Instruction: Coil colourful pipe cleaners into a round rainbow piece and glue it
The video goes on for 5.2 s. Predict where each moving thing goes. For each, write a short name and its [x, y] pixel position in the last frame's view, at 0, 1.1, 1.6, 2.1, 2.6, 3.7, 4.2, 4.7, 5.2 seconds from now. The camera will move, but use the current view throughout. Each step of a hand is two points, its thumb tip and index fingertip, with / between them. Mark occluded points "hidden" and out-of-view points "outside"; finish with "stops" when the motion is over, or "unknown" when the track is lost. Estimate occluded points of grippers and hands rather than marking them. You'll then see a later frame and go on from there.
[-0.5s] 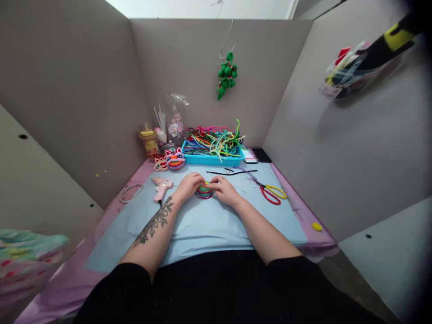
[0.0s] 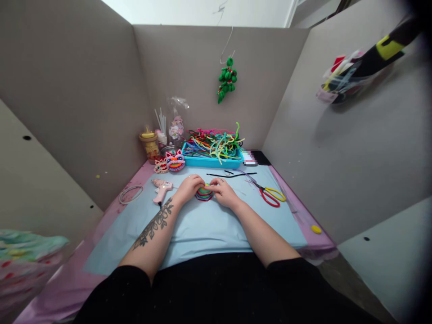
left hand: [202, 185]/[204, 187] [191, 186]/[192, 187] [193, 190]/[193, 191] stops

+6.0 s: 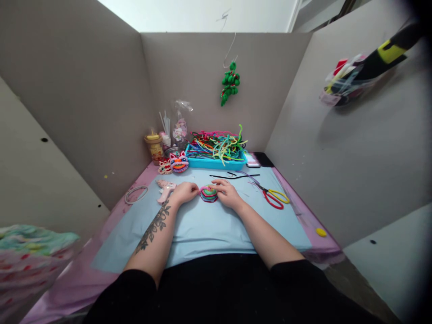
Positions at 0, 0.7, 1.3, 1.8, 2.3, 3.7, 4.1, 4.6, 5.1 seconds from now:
right hand: [220, 192]/[208, 188] [219, 193]/[207, 191] [220, 192]/[209, 189] [228, 184]/[223, 172] [227, 198]/[222, 197] [229, 188]/[226, 190] [231, 200]/[230, 200] [236, 186]/[236, 188] [220, 183]/[219, 184]

